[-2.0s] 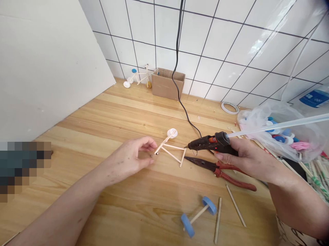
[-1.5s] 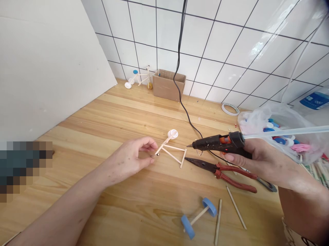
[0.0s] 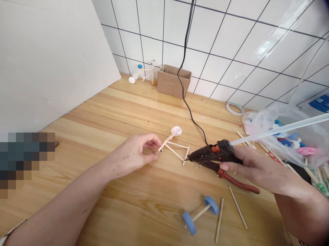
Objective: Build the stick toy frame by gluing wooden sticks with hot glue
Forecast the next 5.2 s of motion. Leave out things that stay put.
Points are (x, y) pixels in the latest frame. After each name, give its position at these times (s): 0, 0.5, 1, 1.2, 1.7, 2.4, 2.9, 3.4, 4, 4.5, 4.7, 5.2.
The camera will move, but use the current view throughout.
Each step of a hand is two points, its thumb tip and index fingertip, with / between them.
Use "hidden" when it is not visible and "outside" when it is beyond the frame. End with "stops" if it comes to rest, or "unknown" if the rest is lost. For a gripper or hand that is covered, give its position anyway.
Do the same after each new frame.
right hand: (220, 163)/(220, 167) (222, 165)/(218, 164) (219, 166)/(221, 168) (219, 166)/(217, 166) (219, 166)/(218, 167) (217, 164)/(217, 166) (218, 163)/(219, 164) (217, 164)/(215, 165) (220, 165)/(216, 164) (219, 166)/(212, 162) (220, 165)/(214, 163) (220, 165)/(215, 164)

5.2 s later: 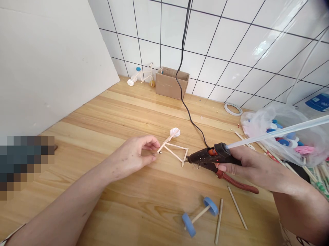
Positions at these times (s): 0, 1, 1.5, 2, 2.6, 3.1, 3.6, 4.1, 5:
black hot glue gun: (212, 156) (217, 144) (215, 145) (214, 146) (213, 146) (215, 145) stops
right hand: (218, 166)/(213, 165) (221, 154)/(217, 152) (218, 156)/(210, 150) unknown

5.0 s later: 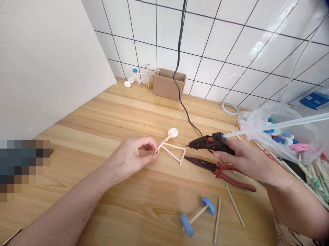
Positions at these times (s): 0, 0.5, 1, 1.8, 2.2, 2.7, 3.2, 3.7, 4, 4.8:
black hot glue gun: (211, 143) (211, 143) (216, 138) (255, 111) (250, 104) (218, 104) (211, 108) (204, 111) (207, 112) (208, 113)
left hand: (158, 155)/(155, 155) (158, 155)/(155, 155) (158, 155)/(156, 154) (155, 158)/(153, 151) (155, 158)/(152, 151) (154, 156)/(151, 151) (154, 156)/(152, 151) (155, 157)/(153, 151) (154, 158)/(152, 151) (171, 225)/(162, 221)
right hand: (214, 154)/(212, 153) (214, 153)/(210, 150) (217, 148)/(211, 144) (257, 120)/(246, 123) (248, 110)/(246, 114) (214, 108)/(213, 107) unknown

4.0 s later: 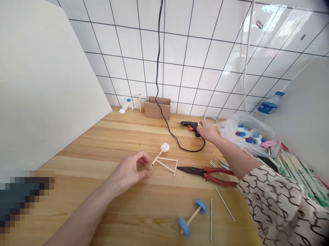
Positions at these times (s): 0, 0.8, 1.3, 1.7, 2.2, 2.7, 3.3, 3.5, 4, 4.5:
left hand: (150, 171)/(148, 165) (167, 218)/(161, 217) (202, 214)/(201, 224) (196, 206)/(193, 211) (190, 202)/(192, 203) (190, 202)/(191, 203) (195, 204)/(194, 205) (195, 204)/(195, 207) (196, 203)/(196, 209) (192, 204)/(194, 208)
right hand: (195, 127)/(197, 124) (221, 198)/(217, 205) (221, 217)/(214, 224) (224, 213)/(214, 217) (232, 185)/(227, 186) (217, 206)/(215, 210) (221, 205)/(217, 207) (220, 203)/(214, 201) (248, 166)/(247, 166) (248, 166)/(248, 169)

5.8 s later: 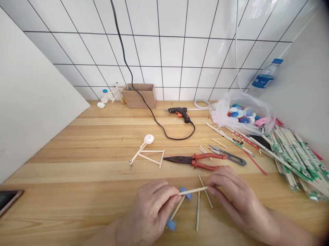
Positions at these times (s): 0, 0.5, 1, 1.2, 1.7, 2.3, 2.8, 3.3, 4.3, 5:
long wooden stick: (193, 191) (194, 191) (198, 186) (199, 187) (196, 187) (192, 187) (193, 186) (193, 187) (196, 187) (197, 188)
left hand: (176, 195)/(180, 200) (173, 194)/(180, 193) stops
right hand: (212, 189)/(207, 190) (215, 190)/(208, 195) (216, 181)/(209, 185) (217, 182)/(209, 186) (220, 167)/(216, 169) (227, 132)/(223, 132) (223, 133)/(222, 133) (230, 133)/(227, 133) (229, 136)/(225, 134) (238, 133)/(233, 135)

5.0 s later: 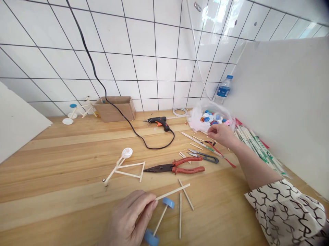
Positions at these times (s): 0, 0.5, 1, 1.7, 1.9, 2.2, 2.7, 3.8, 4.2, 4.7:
long wooden stick: (171, 192) (171, 192) (172, 193) (160, 203) (160, 204) (170, 159) (186, 147) (198, 150) stops
short wooden stick piece: hidden hidden hidden hidden hidden hidden hidden (156, 160) (144, 159) (144, 160)
left hand: (153, 202)/(158, 202) (154, 204)/(159, 202) (152, 204)/(159, 202) (151, 207)/(156, 216) (154, 209)/(158, 213) (149, 204)/(146, 181) (152, 208)/(160, 197) (156, 212)/(163, 214) stops
right hand: (210, 135)/(206, 137) (218, 141)/(217, 142) (210, 139)/(209, 140) (174, 208)/(171, 220) (176, 211)/(174, 228) (184, 170)/(183, 176) (197, 149)/(195, 153) (157, 163)/(155, 165) (146, 158)/(142, 160) (148, 157)/(144, 159)

